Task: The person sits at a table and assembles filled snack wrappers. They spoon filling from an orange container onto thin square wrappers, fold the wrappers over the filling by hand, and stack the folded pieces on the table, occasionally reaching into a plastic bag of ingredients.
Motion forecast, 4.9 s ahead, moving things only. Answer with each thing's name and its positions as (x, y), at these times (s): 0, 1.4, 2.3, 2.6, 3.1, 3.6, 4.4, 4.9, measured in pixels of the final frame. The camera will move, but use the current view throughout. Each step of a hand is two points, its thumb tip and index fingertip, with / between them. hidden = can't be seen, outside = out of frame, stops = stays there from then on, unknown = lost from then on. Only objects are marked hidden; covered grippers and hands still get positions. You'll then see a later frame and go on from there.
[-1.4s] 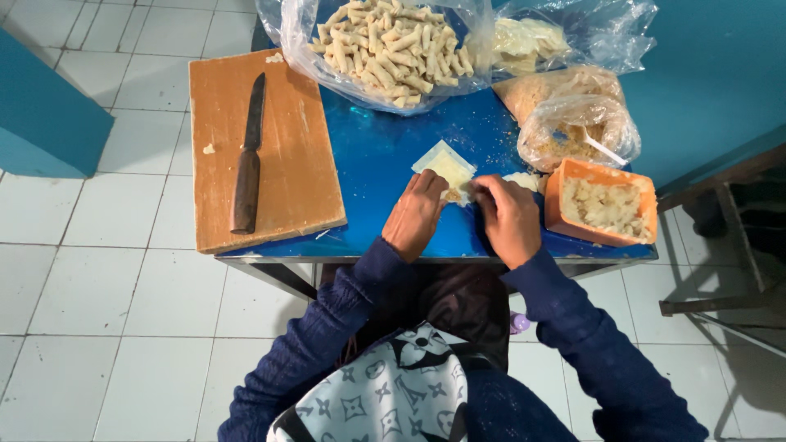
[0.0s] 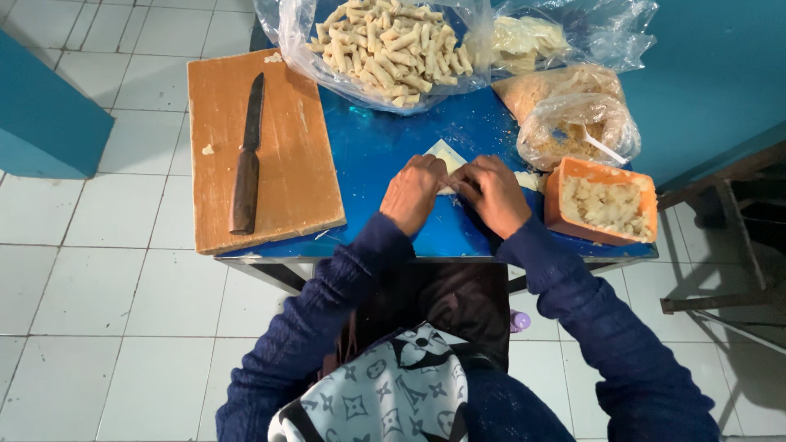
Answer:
thin pale pastry wrapper: (447, 169) (445, 171) (443, 169) (444, 168) (441, 161) (436, 105) hidden hidden
left hand: (443, 180)/(441, 179) (435, 184)/(439, 176) (438, 191)/(438, 174) (438, 179)/(440, 172) (437, 207)/(440, 182) (449, 215)/(452, 186) (432, 189)/(415, 171) (427, 186)/(415, 173)
right hand: (454, 185)/(454, 179) (451, 181)/(452, 175) (452, 178)/(454, 171) (457, 185)/(455, 174) (465, 165)/(443, 146) (439, 105)/(438, 70) (592, 143)/(592, 142) (600, 142)/(595, 136)

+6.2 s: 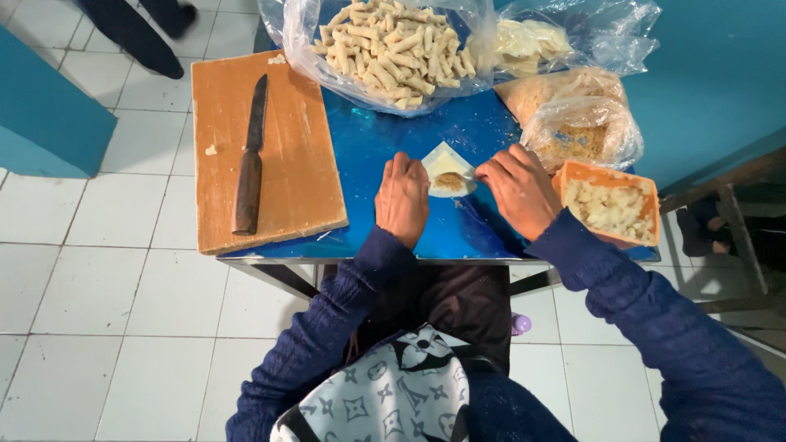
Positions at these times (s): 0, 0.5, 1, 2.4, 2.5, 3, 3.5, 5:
small white plastic spoon: (474, 179) (557, 149) (600, 146) stops
left hand: (423, 181)/(421, 176) (425, 181)/(425, 178) (428, 179)/(428, 176) (445, 195)/(446, 180) (440, 182)/(443, 179) (440, 175)/(442, 172) (450, 178)/(442, 173) (443, 173)/(446, 161)
right hand: (484, 178)/(482, 175) (580, 152)/(574, 154) (473, 190)/(479, 180) (464, 177)/(464, 176) (463, 176)/(464, 173) (455, 185)/(457, 178) (454, 177)/(458, 171) (464, 168)/(460, 162)

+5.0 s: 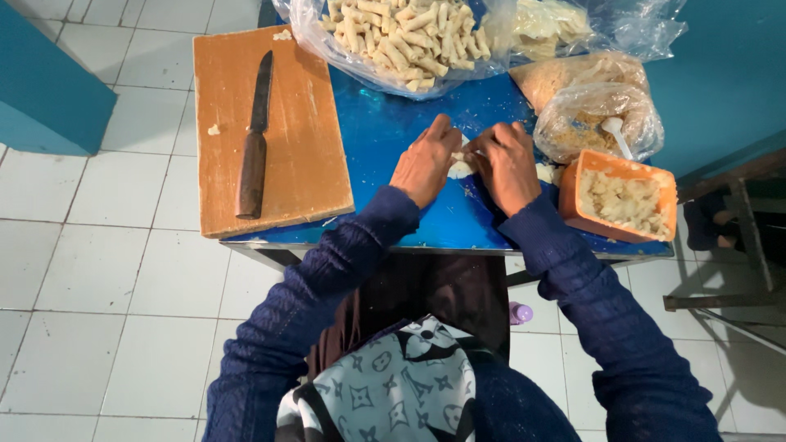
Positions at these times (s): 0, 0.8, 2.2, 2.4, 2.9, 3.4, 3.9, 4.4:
thin pale pastry wrapper: hidden (457, 163) (458, 183) (454, 182) (451, 182) (451, 182) (453, 182) (458, 181)
small white plastic spoon: (618, 135) (618, 135) (605, 128) (595, 136) (608, 133) (472, 181) (478, 192) (613, 130)
left hand: (451, 160)/(454, 147) (446, 158)/(431, 137) (440, 185)/(441, 152) (436, 191)/(434, 149) (427, 195)/(423, 157) (428, 192)/(430, 160) (432, 186)/(429, 146) (446, 185)/(439, 152)
right hand: (473, 155)/(469, 148) (465, 146)/(460, 131) (625, 128)/(618, 132) (611, 133)/(603, 132) (630, 136)/(628, 129) (492, 180)/(485, 177) (503, 204)/(483, 187) (627, 134)/(627, 137)

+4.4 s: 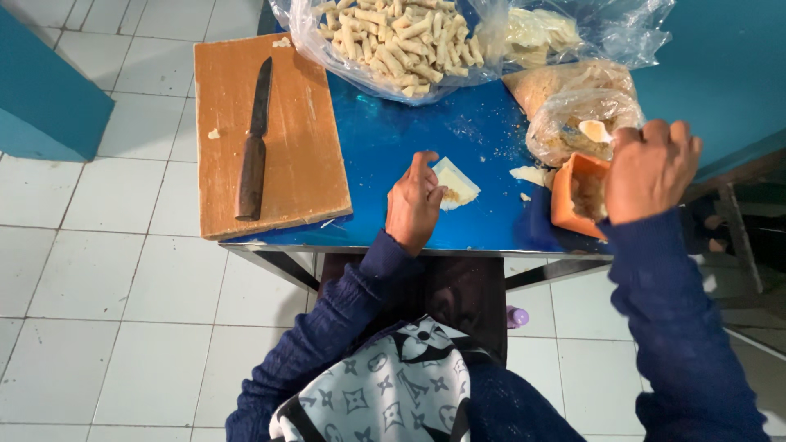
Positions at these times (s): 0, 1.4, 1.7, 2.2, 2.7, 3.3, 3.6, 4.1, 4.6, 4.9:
thin pale pastry wrapper: (453, 185) (452, 188) (449, 186) (447, 182) (447, 184) (445, 181) (444, 182) (441, 174) (446, 155) hidden
small white plastic spoon: (603, 135) (607, 151) (607, 151) (607, 151) (607, 151) (607, 151) (607, 151) (607, 151) (607, 151) (601, 147)
left hand: (442, 189)/(435, 157) (451, 215)/(454, 181) (451, 214)/(446, 182) (440, 193)/(441, 189) (443, 195)/(439, 190) (438, 185)/(437, 182) (441, 191)/(438, 178) (431, 191)/(422, 170) (431, 190)/(424, 178) (430, 189)/(424, 178)
right hand: (617, 139)/(617, 142) (471, 197)/(471, 185) (467, 205)/(462, 195) (457, 185)/(458, 184) (452, 196)/(453, 188) (450, 185)/(448, 178) (451, 188)/(455, 180) (461, 187)/(444, 159) (451, 155)/(439, 127) (506, 22)/(498, 6)

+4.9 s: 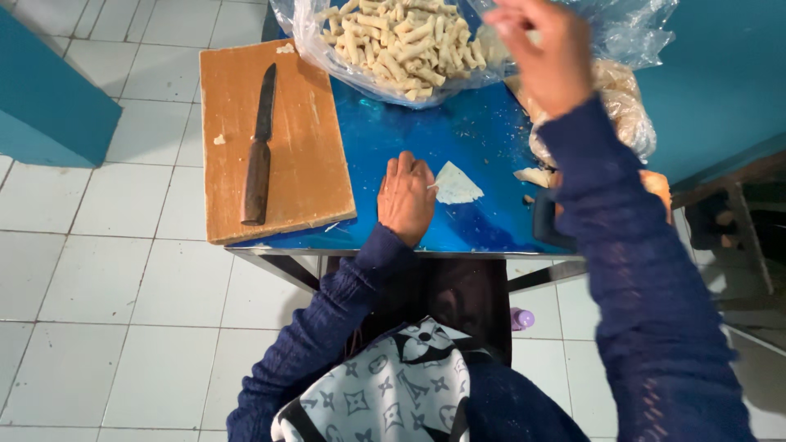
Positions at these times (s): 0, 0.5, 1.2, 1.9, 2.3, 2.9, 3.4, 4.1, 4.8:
thin pale pastry wrapper: (456, 185) (470, 181) (444, 205) (438, 207) stops
small white plastic spoon: (606, 148) (599, 142) (598, 135) (459, 207) (466, 209) (608, 143) stops
left hand: (434, 192)/(427, 180) (461, 184)/(453, 165) (422, 202)/(427, 173) (415, 216)/(406, 176) (419, 210)/(411, 174) (439, 224)/(431, 187) (440, 233)/(436, 201) stops
right hand: (508, 24)/(500, 9) (596, 148)/(598, 146) (612, 139)/(608, 133) (474, 213)/(472, 208) (492, 217)/(479, 207) (506, 202)/(501, 191) (465, 219)/(457, 206) (463, 206)/(458, 199) (457, 221)/(449, 206)

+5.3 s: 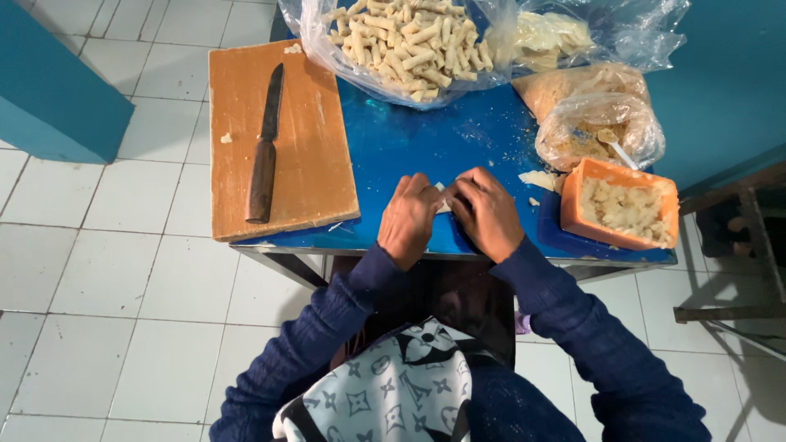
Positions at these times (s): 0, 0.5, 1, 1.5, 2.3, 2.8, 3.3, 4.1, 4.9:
thin pale pastry wrapper: (442, 200) (439, 204) (441, 196) (438, 196) (431, 138) hidden hidden hidden hidden
left hand: (440, 201)/(440, 198) (437, 217)/(437, 202) (434, 199)/(435, 197) (434, 202)/(435, 189) (473, 290)/(488, 240) (460, 219)/(444, 167) (452, 208)/(440, 212) (454, 223)/(460, 187) (455, 225)/(456, 192)
right hand: (451, 200)/(453, 192) (447, 212)/(448, 201) (447, 202)/(448, 194) (456, 203)/(448, 190) (438, 138)/(431, 120) (579, 16)/(581, 9) (589, 4)/(585, 7) outside outside

